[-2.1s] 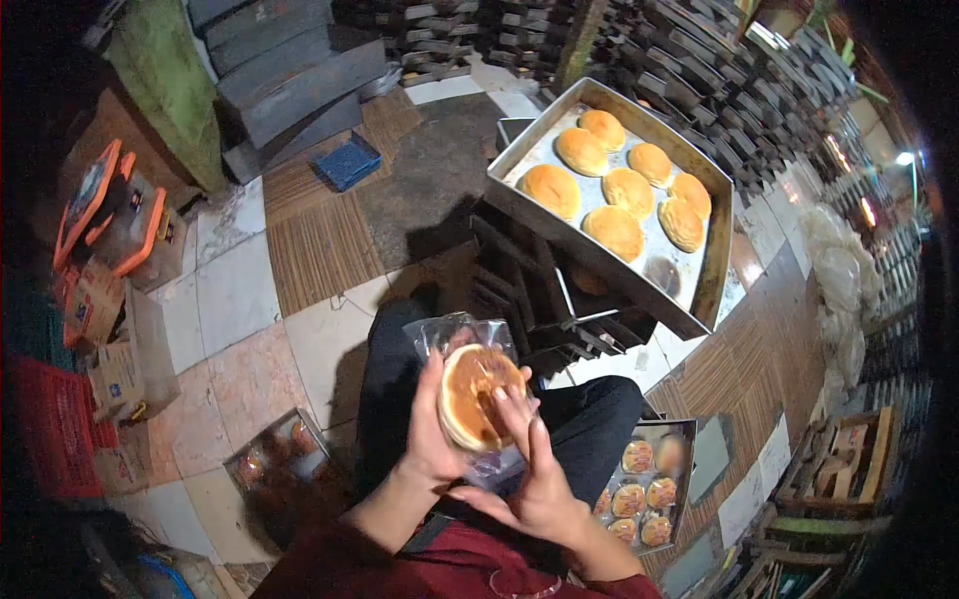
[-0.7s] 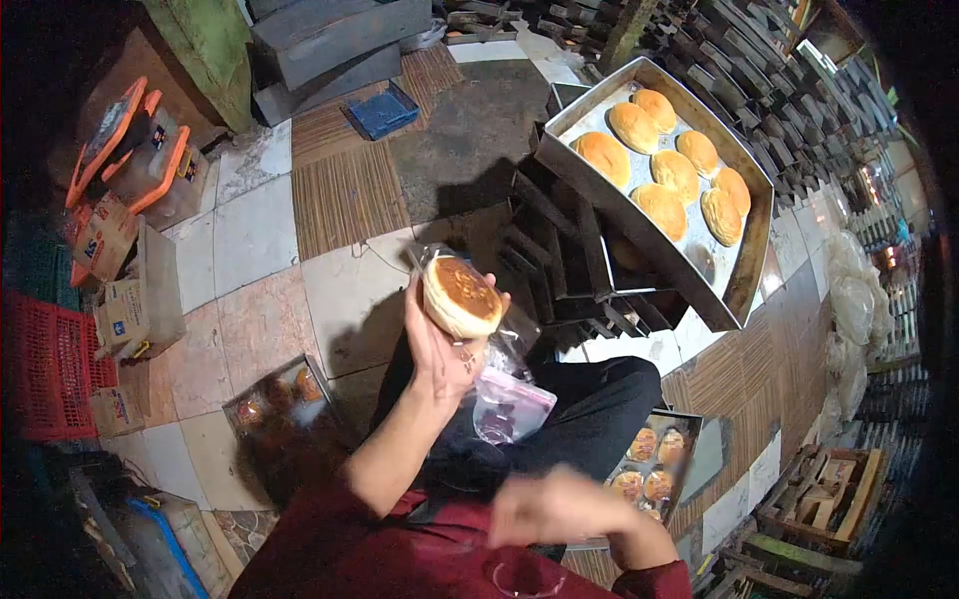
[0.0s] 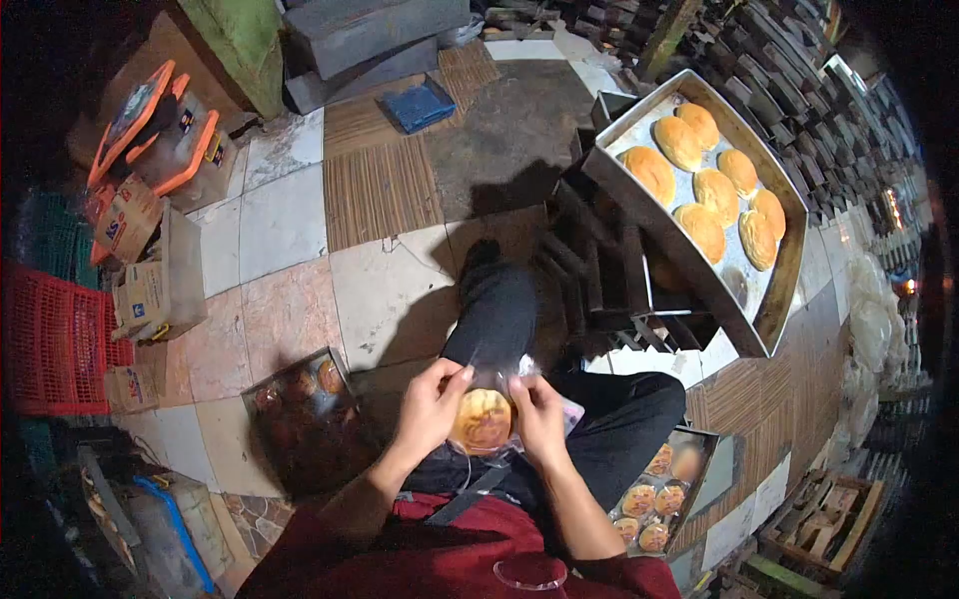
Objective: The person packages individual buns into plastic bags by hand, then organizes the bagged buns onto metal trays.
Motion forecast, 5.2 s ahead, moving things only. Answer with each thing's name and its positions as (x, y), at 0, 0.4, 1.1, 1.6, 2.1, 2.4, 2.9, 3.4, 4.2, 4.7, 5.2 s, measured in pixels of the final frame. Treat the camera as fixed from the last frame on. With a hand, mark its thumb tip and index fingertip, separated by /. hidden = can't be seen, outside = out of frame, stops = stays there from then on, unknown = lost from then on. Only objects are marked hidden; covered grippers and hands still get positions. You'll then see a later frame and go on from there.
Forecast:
round golden bun: (481, 421) (494, 491) (544, 370) (745, 287) stops
round golden bun: (698, 232) (698, 232) (698, 232) (698, 232) (698, 232) (698, 232) (698, 232) (698, 232) (589, 426) (508, 421) (542, 336)
clear plastic bag: (484, 407) (495, 485) (544, 367) (745, 287) stops
clear plastic bag: hidden hidden hidden hidden (536, 413) (492, 446) (540, 358) (518, 334) (541, 406) (486, 324) (547, 339)
left hand: (466, 380)/(461, 382) (520, 469)/(512, 458) (453, 406)/(459, 393) (485, 396)/(490, 389) (511, 424)/(526, 445) (464, 335)/(538, 354) (485, 342)/(490, 366) (435, 324)/(461, 370) (527, 388)/(520, 385) (482, 335)/(527, 284) (489, 297)/(545, 306)
right hand: (517, 389)/(514, 396) (547, 452)/(551, 447) (557, 393)/(609, 340) (578, 418)/(580, 391) (548, 431)/(549, 421) (555, 451)/(549, 432) (686, 340)/(696, 340) (727, 215)/(735, 239) (620, 432)/(628, 392) (477, 540)/(526, 478) (503, 443)/(517, 387)

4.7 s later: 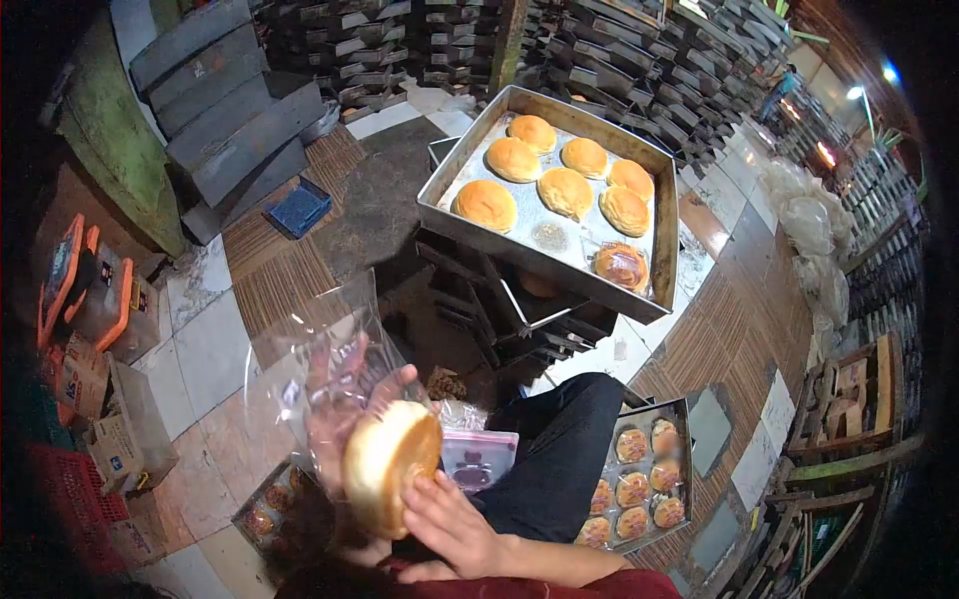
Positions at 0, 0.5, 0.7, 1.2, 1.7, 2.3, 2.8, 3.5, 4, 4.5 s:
round golden bun: (391, 467) (414, 389) (433, 370) (387, 357) (455, 534) (458, 388) (412, 392) (349, 357) (404, 480) (405, 466)
clear plastic bag: (330, 397) (421, 393) (441, 375) (411, 363) (464, 530) (471, 386) (419, 397) (368, 368) (406, 477) (408, 466)
left hand: (320, 406)/(366, 354) (350, 373)/(408, 363) (380, 371)/(437, 369) (319, 366)/(332, 314) (397, 420)/(423, 417) (373, 355)/(440, 325) (335, 372)/(381, 334) (300, 355)/(330, 336) (340, 476)/(354, 480) (351, 454)/(350, 453)
right hand: (405, 571)/(407, 509) (405, 487)/(391, 438) (437, 417)/(432, 396) (441, 437)/(446, 428) (462, 537)/(475, 542) (481, 503)/(494, 497) (456, 474)/(464, 458) (476, 586)/(477, 580) (424, 493)/(427, 471) (429, 447)/(431, 446)

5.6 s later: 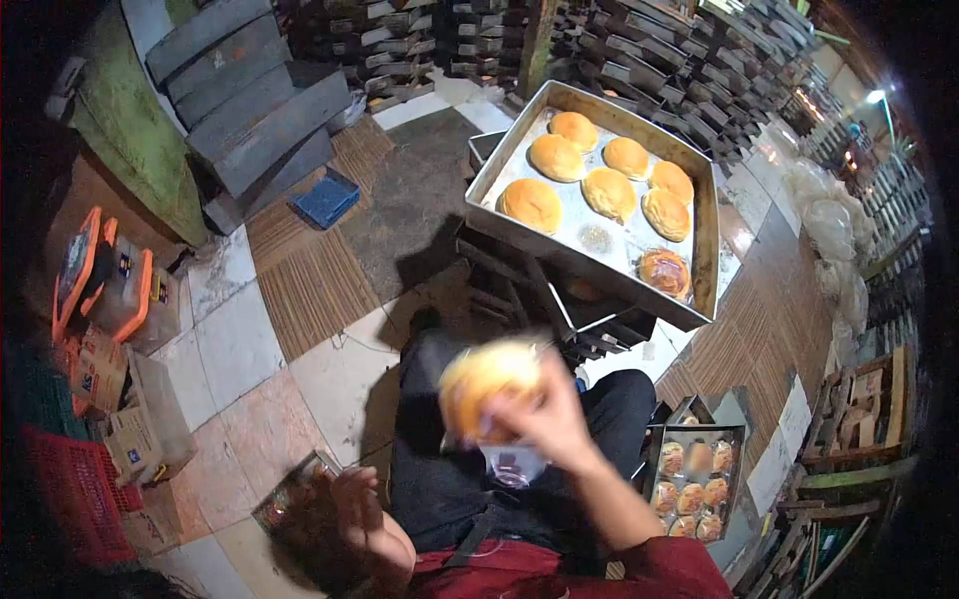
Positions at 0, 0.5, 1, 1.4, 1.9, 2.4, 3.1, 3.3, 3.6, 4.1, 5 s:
round golden bun: (491, 391) (590, 232) stops
round golden bun: (529, 205) (529, 205) (529, 205) (529, 205) (522, 198) (534, 378) (469, 456) (497, 451) (457, 437) (408, 390) (522, 409)
clear plastic bag: (491, 391) (590, 232) stops
clear plastic bag: hidden hidden (484, 465) (461, 436) (410, 368) (465, 410) (451, 399) (492, 420) (474, 442) (433, 398) (523, 380)
left hand: (365, 493)/(368, 475) (432, 456)/(436, 447) (431, 456)/(492, 469) (399, 435)/(411, 435) (336, 411)/(363, 410) (443, 429)/(435, 406) (481, 469)/(413, 390) (459, 509)/(414, 386) (429, 472)/(432, 386) (335, 385)/(390, 355) (537, 584)/(564, 554)
right hand: (496, 401)/(512, 354) (506, 474)/(501, 454) (501, 467)/(499, 453) (535, 436)/(529, 426) (505, 188)/(540, 185) (552, 392)/(539, 336) (465, 555)/(466, 480) (532, 576)/(487, 465) (490, 571)/(478, 444) (471, 539)/(483, 527) (510, 454)/(516, 377)

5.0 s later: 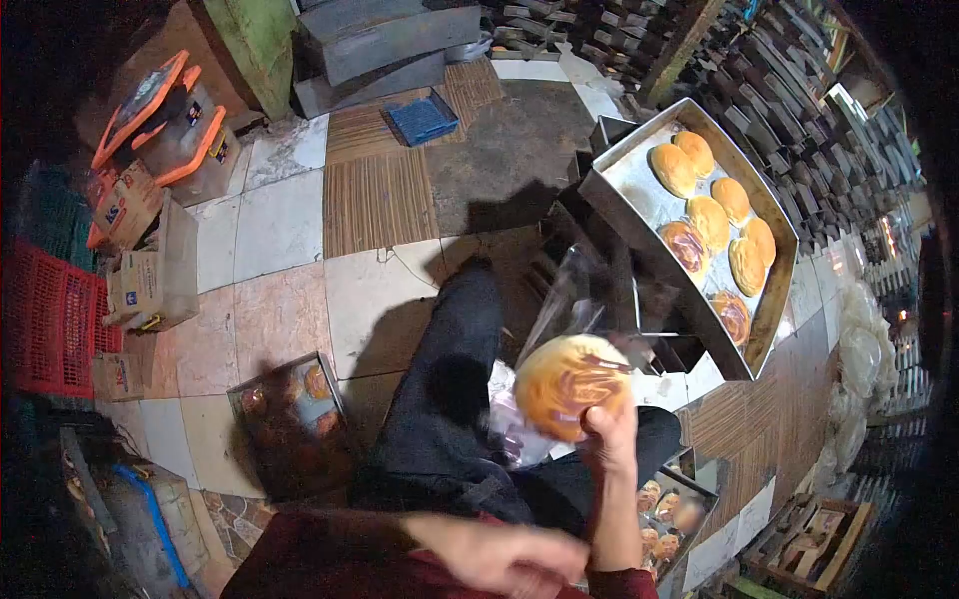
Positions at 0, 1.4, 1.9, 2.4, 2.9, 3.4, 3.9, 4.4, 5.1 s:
round golden bun: (572, 386) (474, 425) (651, 189) (644, 181) stops
round golden bun: (746, 265) (746, 265) (746, 265) (746, 265) (746, 265) (746, 265) (746, 269) (631, 371) (546, 450)
clear plastic bag: (575, 359) (472, 425) (649, 189) (644, 181) stops
clear plastic bag: hidden hidden hidden (515, 426) (529, 401) (587, 347) (509, 305) (561, 389) (564, 387)
left hand: (541, 568)/(571, 544) (432, 428)/(438, 434) (439, 420)/(446, 405) (491, 425)/(500, 422) (444, 378)/(511, 416) (496, 351)/(489, 373) (450, 342)/(476, 361) (524, 386)/(530, 380) (535, 381)/(554, 330)
right hand: (570, 423)/(590, 351) (483, 449)/(507, 419) (634, 320)/(636, 304) (510, 451)/(508, 429) (554, 489)/(542, 472) (703, 360)/(702, 330) (758, 238)/(762, 259) (669, 369)/(665, 329) (513, 562)/(559, 452)

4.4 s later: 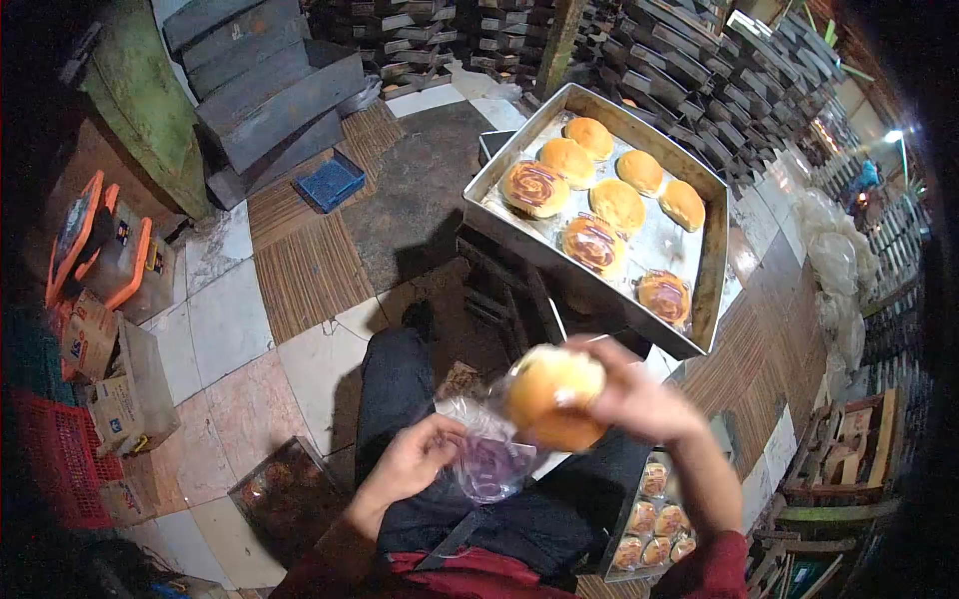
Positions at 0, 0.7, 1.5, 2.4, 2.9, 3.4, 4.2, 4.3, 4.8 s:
round golden bun: (556, 397) (477, 499) (454, 416) (363, 360) (423, 502) (438, 507) (426, 461) (471, 404) (686, 222)
clear plastic bag: (487, 434) (468, 415) (465, 414) (397, 368) (423, 489) (442, 504) (423, 456) (470, 403) (686, 222)
left hand: (445, 443)/(457, 432) (417, 456)/(444, 393) (394, 409)/(454, 404) (302, 384)/(347, 353) (312, 474)/(316, 460) (405, 511)/(396, 510) (375, 492)/(387, 487) (360, 496)/(371, 479) (397, 474)/(405, 465)
right hand: (583, 394)/(578, 347) outside/(478, 506) (449, 499)/(448, 487) (476, 587)/(470, 552) (428, 516)/(444, 475) (465, 506)/(466, 505) (428, 489)/(433, 445) (484, 432)/(505, 379) (483, 470)/(488, 450)

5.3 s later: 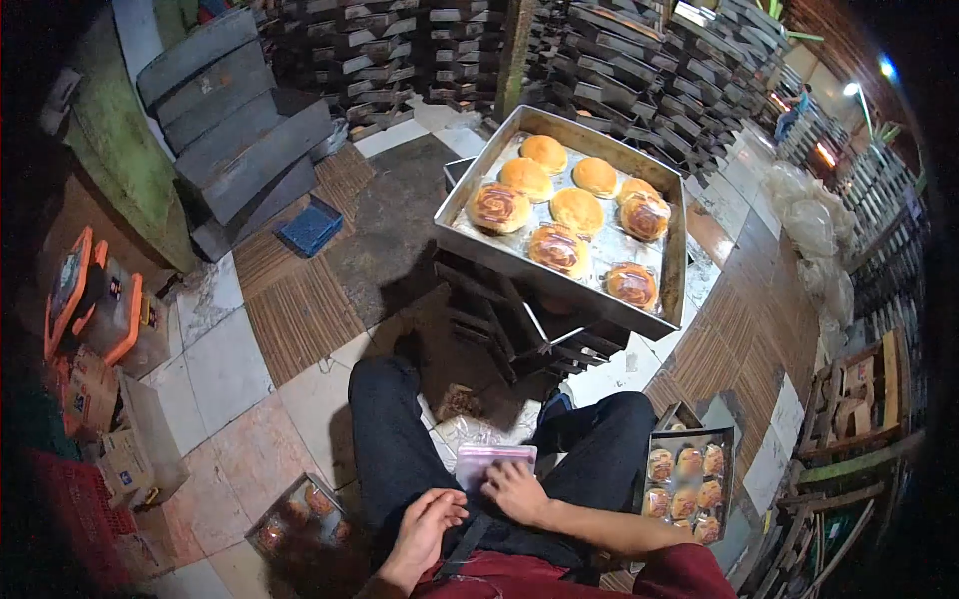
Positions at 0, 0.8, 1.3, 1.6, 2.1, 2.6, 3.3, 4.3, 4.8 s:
round golden bun: (577, 211) (577, 211) (577, 211) (577, 209) (598, 227) (508, 484) (443, 434) (406, 403) (417, 411)
clear plastic bag: hidden (446, 494) (421, 405) (369, 387) (445, 390) (468, 453) (432, 432) (410, 418) (429, 429)
left hand: (445, 496)/(457, 495) (392, 461)/(468, 474) (378, 427)/(391, 449) (342, 435)/(358, 432) (393, 433)/(404, 425) (405, 458)/(380, 433) (397, 442)/(420, 405) (350, 392)/(386, 366) (370, 397)/(403, 370)
right hand: (498, 496)/(485, 482) (504, 501)/(489, 491) (547, 295)/(527, 274) (585, 184)/(603, 199) (623, 205)/(597, 206) (529, 472)/(513, 458) (456, 528)/(463, 447) (470, 517)/(485, 513) (485, 491)/(493, 482)

